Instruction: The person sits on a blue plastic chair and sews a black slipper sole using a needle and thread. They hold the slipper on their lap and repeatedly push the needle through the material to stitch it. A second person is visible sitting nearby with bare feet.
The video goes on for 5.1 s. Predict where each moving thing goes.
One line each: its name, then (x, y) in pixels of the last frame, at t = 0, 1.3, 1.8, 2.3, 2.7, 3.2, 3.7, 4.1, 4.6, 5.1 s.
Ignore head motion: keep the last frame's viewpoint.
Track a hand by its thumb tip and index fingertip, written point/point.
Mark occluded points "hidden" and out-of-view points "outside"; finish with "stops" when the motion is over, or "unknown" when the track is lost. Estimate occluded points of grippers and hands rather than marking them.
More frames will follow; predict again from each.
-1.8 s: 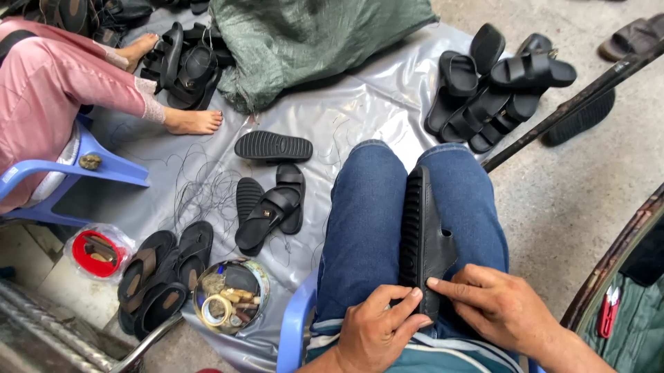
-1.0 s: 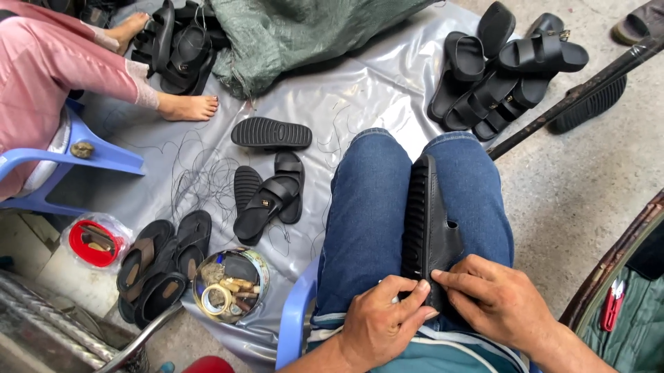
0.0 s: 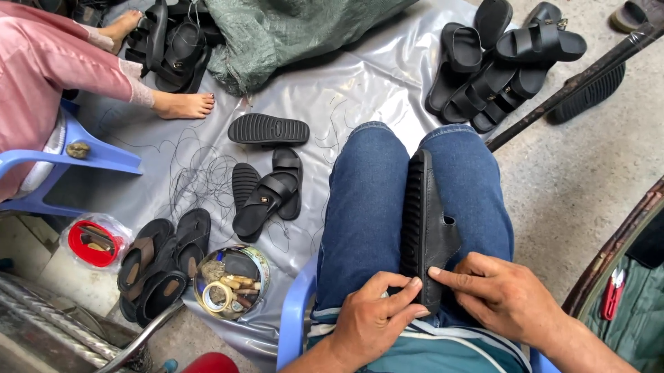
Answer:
stitching awl needle: (425, 271) (425, 274) (464, 274) (460, 275) (456, 272) (452, 268) (464, 275) (470, 296) (433, 267) (431, 265)
black sewing thread: hidden hidden (451, 280) (446, 293) hidden hidden hidden hidden hidden hidden
left hand: (423, 309)/(420, 282) (410, 287)/(432, 264) (442, 289)/(444, 269) (432, 304)/(431, 302) (418, 316)/(422, 316) (406, 304)/(418, 310) (421, 299)/(412, 265) (345, 267)/(365, 264) (429, 302)/(419, 269) (426, 294)/(416, 270)
right hand: (456, 289)/(430, 271) (454, 296)/(431, 268) (510, 305)/(468, 265) (458, 286)/(486, 300) outside (442, 272)/(444, 268) (447, 273)/(443, 266) (456, 314)/(443, 280) (471, 284)/(436, 267) (469, 286)/(433, 264)

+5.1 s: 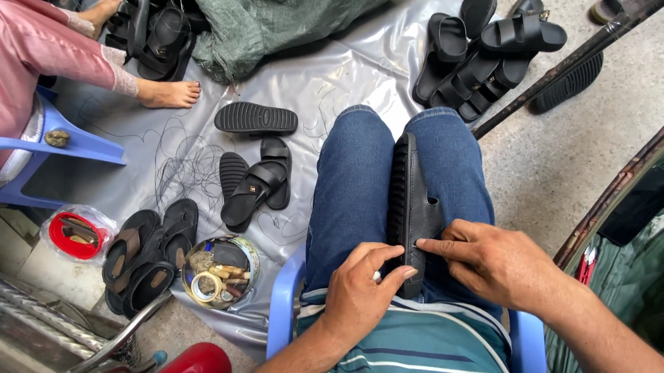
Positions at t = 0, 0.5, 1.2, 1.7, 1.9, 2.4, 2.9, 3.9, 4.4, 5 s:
stitching awl needle: (416, 245) (414, 244) (411, 242) (412, 242) (408, 237) (466, 236) (468, 249) (463, 255) (450, 242) (449, 251)
left hand: (411, 271)/(401, 249) (410, 270)/(403, 249) (415, 270)/(407, 247) (409, 266)/(416, 261) (392, 248)/(390, 230) (408, 257)/(417, 227) (426, 246)/(429, 241) (376, 263)/(388, 255) (403, 268)/(396, 229) (288, 217)/(282, 198)
right hand: (452, 262)/(418, 243) (438, 268)/(421, 240) (429, 251)/(423, 242) (438, 263)/(417, 241) (432, 258)/(416, 237) (507, 264)/(469, 230) (442, 249)/(436, 253) (446, 252)/(439, 241) (436, 233)/(428, 229) (478, 271)/(446, 247)

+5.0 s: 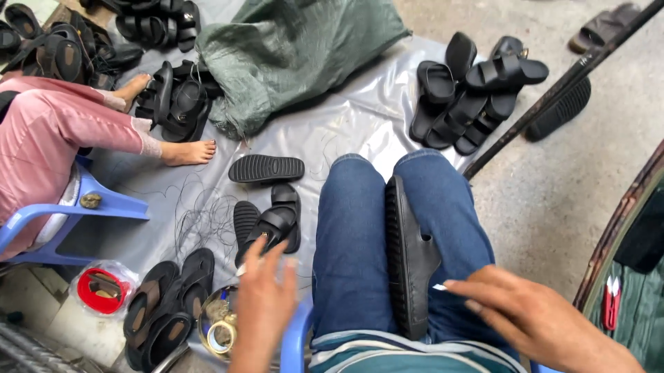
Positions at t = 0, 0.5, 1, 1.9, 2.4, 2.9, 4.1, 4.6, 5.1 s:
stitching awl needle: (444, 288) (414, 278) (411, 278) (402, 276) (411, 275) (409, 275) (461, 297) (453, 287) (444, 272)
black sewing thread: hidden hidden hidden hidden (388, 289) (397, 277) hidden hidden hidden
left hand: (291, 263)/(286, 245) (411, 313)/(399, 283) (408, 313)/(398, 282) (406, 310)/(401, 285) (361, 302)/(365, 303) (390, 291)/(403, 273) (407, 306)/(409, 301) (384, 298)/(388, 280) (407, 330)/(401, 278)
right hand: (473, 307)/(441, 284) (450, 290)/(415, 274) (447, 293)/(413, 274) (426, 285)/(411, 278) (438, 294)/(420, 274) (435, 297)/(416, 273) (434, 302)/(432, 306) (441, 292)/(445, 282) (423, 264)/(426, 260)

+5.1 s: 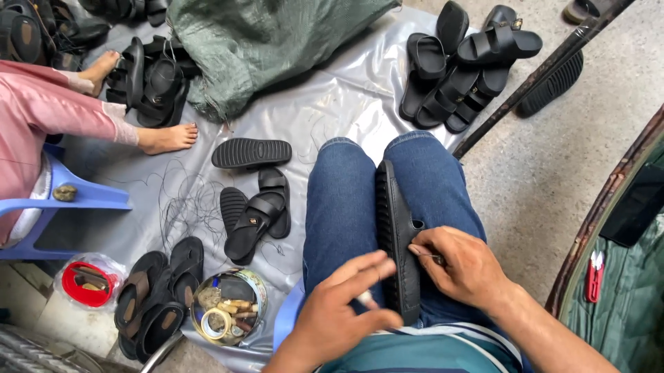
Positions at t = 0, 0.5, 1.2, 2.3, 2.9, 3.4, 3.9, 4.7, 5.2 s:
stitching awl needle: (436, 259) (450, 283) (406, 259) (401, 260) (398, 262) (388, 257) (389, 260) (432, 252) (447, 273)
black sewing thread: hidden hidden hidden hidden hidden (372, 263) (374, 261) (423, 262) (425, 257)
left hand: (399, 321)/(392, 267) (324, 281)/(341, 283) (396, 288)/(388, 260) (396, 288)/(391, 270) (393, 289)/(391, 274) (358, 258)/(362, 247) (366, 266)/(368, 232) (412, 279)/(411, 244) (398, 267)/(402, 260)
right hand: (415, 252)/(418, 247) (439, 303)/(437, 284) (438, 271)/(406, 256) (431, 268)/(402, 258) (420, 274)/(409, 258) (418, 275)/(397, 254) (421, 278)/(398, 257) (474, 275)/(437, 246) (416, 283)/(416, 288)

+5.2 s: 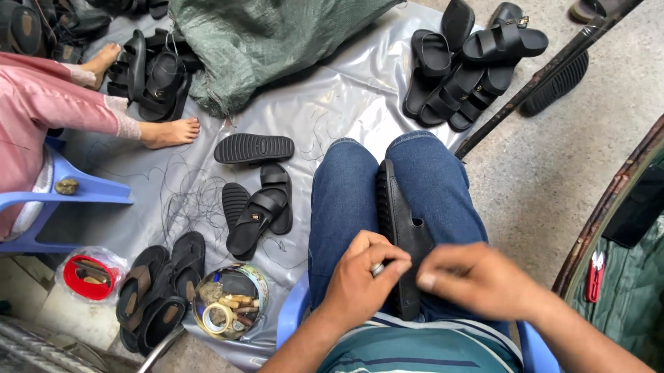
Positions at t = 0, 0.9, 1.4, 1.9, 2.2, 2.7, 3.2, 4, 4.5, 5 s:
stitching awl needle: (452, 271) (441, 252) (435, 242) (445, 252) (436, 240) (405, 249) (403, 249) (399, 249) (406, 250) (406, 249)
left hand: (403, 265)/(408, 259) (371, 276)/(369, 238) (374, 283)/(390, 259) (363, 272)/(376, 244) (287, 245)/(283, 225) (393, 270)/(391, 256) (396, 271)/(393, 259) (403, 276)/(398, 260) (389, 278)/(399, 273) (386, 267)/(407, 243)
right hand: (421, 282)/(421, 286) (510, 240)/(514, 195) (418, 242)/(414, 237) (430, 256)/(422, 251) (464, 262)/(434, 236) (440, 260)/(406, 244) (435, 268)/(411, 245) (419, 260)/(406, 249) (435, 266)/(411, 248) (433, 270)/(411, 249)

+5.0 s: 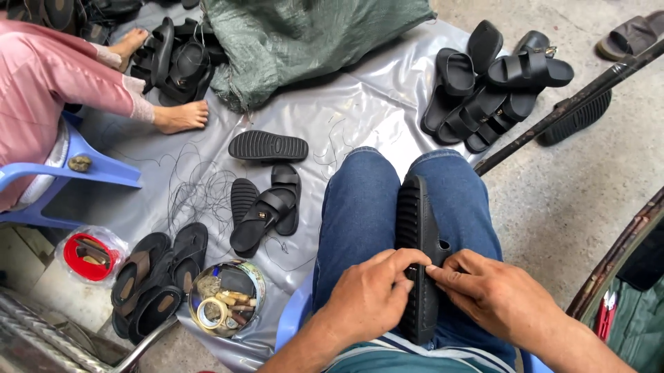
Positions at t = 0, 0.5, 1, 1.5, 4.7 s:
black slipper being stitched: (420, 257) (421, 256) (428, 256) (424, 255) (387, 237)
stitching awl needle: (420, 267) (460, 273) (478, 282) (449, 294) hidden
black sewing thread: hidden (451, 276) (449, 298) hidden hidden
left hand: (402, 284)/(426, 261) (441, 297)/(442, 260) (436, 309)/(436, 308) (433, 316)/(431, 313) unknown
right hand: (447, 292)/(426, 268) (507, 303)/(466, 264) (463, 288)/(470, 299) (445, 303)/(450, 301) (657, 240)/outside

